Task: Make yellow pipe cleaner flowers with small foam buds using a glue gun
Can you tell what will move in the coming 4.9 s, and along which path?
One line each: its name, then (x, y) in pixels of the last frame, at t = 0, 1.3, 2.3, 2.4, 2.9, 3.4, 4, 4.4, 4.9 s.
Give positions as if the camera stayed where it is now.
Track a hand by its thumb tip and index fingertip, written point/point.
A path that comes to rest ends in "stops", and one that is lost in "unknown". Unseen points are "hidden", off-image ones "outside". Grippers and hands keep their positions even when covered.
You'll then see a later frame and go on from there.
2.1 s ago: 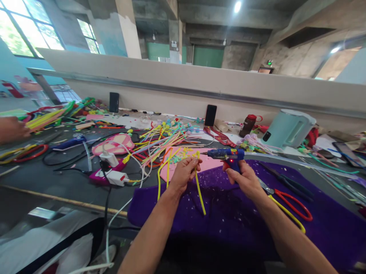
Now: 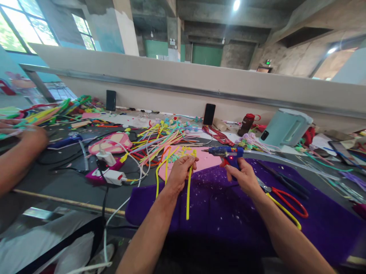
yellow pipe cleaner stem: (189, 190) (187, 188) (188, 188) (193, 191) (203, 193) (208, 191) (201, 193) stops
blue hot glue gun: (229, 154) hidden hidden hidden hidden (209, 162) stops
left hand: (196, 158)/(198, 161) (190, 156)/(194, 158) (191, 157)/(195, 160) (194, 159)/(198, 160) (199, 161)/(203, 164) (201, 161)/(201, 167) (202, 164)/(200, 170) stops
right hand: (228, 166)/(228, 168) (195, 160)/(198, 159) (199, 155)/(198, 155) (204, 159)/(203, 155) (206, 158)/(207, 153) (203, 157)/(205, 153) (207, 162)/(205, 163) (205, 165)/(207, 167) (205, 165)/(206, 168)

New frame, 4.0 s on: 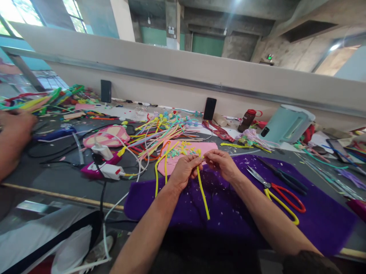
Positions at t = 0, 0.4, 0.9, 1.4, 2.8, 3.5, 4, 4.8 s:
yellow pipe cleaner stem: (202, 189) (200, 188) (201, 190) (201, 193) (181, 187) stops
left hand: (203, 159)/(202, 166) (205, 161)/(202, 166) (205, 161)/(201, 166) (203, 159)/(201, 166) (206, 168)/(207, 176) (207, 170)/(208, 177) (207, 170)/(209, 178) (206, 166)/(207, 173)
right hand: (208, 158)/(206, 158) (207, 160)/(209, 163) (206, 161)/(208, 164) (207, 159)/(205, 157) (217, 162)/(215, 163) (214, 165)/(214, 166) (214, 165)/(213, 166) (219, 157)/(213, 156)

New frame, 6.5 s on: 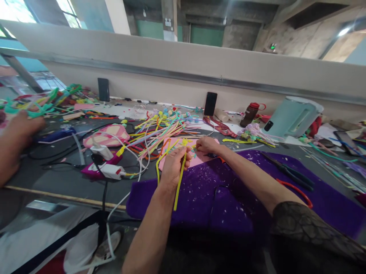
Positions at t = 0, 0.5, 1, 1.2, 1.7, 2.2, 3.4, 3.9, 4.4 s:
yellow pipe cleaner stem: (181, 178) (183, 184) (189, 186) (189, 187) (187, 190) (185, 190) (184, 185) (184, 189) (183, 188)
left hand: (186, 148)/(190, 151) (194, 152)/(196, 154) (200, 155)/(200, 159) (200, 155)/(199, 161) (201, 157)/(201, 162) (201, 157)/(200, 163) (203, 161)/(206, 166) stops
right hand: (198, 149)/(197, 149) (203, 152)/(204, 154) (204, 156)/(204, 157) (204, 157)/(204, 159) (205, 160)/(204, 160) (203, 158)/(204, 158) (213, 151)/(212, 152) (216, 147)/(215, 148) (215, 151)/(214, 152)

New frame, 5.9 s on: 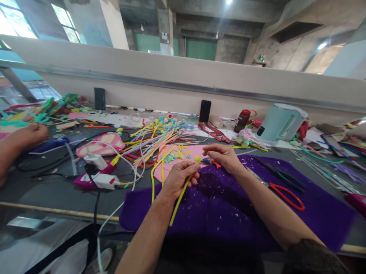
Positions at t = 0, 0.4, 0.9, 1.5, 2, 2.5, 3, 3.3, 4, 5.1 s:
yellow pipe cleaner stem: (182, 193) (185, 192) (184, 191) (184, 191) (184, 192) (181, 193) (176, 197) (177, 198) (178, 199) (179, 195)
left hand: (199, 167)/(198, 170) (201, 169)/(198, 171) (199, 167)/(198, 170) (200, 167)/(197, 170) (200, 167)/(198, 171) (198, 165)/(197, 170) (201, 171)/(199, 177) (202, 172)/(200, 178) (203, 173)/(200, 179) (202, 171)/(199, 175)
right hand: (209, 155)/(203, 151) (204, 169)/(197, 160) (201, 167)/(196, 159) (204, 159)/(204, 159) (203, 161)/(203, 163) (207, 155)/(205, 157) (205, 171)/(198, 161) (206, 172)/(199, 164) (206, 172)/(201, 170) (208, 154)/(199, 156)

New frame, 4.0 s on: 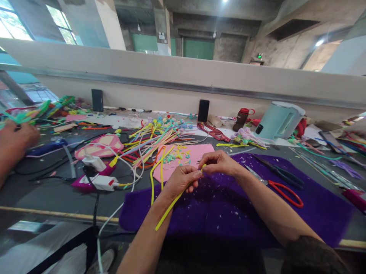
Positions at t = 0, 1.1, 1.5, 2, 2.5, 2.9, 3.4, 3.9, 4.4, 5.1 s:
yellow pipe cleaner stem: (177, 199) (178, 196) (177, 194) (177, 195) (178, 196) (188, 181) (199, 180) (200, 187) (199, 191) (200, 191)
left hand: (202, 173)/(199, 179) (201, 171)/(198, 174) (197, 169)/(197, 174) (197, 169)/(199, 176) (196, 168)/(199, 175) (190, 162)/(193, 162) (189, 162)/(192, 159) (188, 162)/(191, 158) (189, 163)/(191, 160) (189, 162)/(192, 164)
right hand: (204, 171)/(200, 169) (207, 153)/(198, 156) (205, 160)/(203, 160) (204, 172)/(197, 159) (202, 169)/(200, 167) (200, 165)/(196, 161) (194, 166)/(192, 172) (193, 170)/(189, 175) stops

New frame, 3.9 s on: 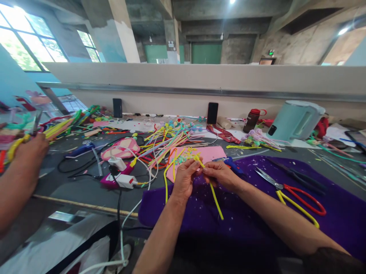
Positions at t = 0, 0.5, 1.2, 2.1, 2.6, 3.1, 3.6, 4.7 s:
left hand: (200, 163)/(202, 159) (201, 163)/(202, 161) (200, 163)/(203, 165) (200, 163)/(201, 167) (205, 166)/(207, 167) (205, 167)/(207, 168) (204, 167)/(206, 168) (199, 164)/(201, 166)
right hand: (204, 170)/(201, 175) (203, 171)/(201, 177) (203, 172)/(200, 177) (202, 173)/(201, 179) (210, 161)/(209, 160) (209, 163)/(209, 165) (208, 163)/(208, 165) (207, 167)/(200, 162)

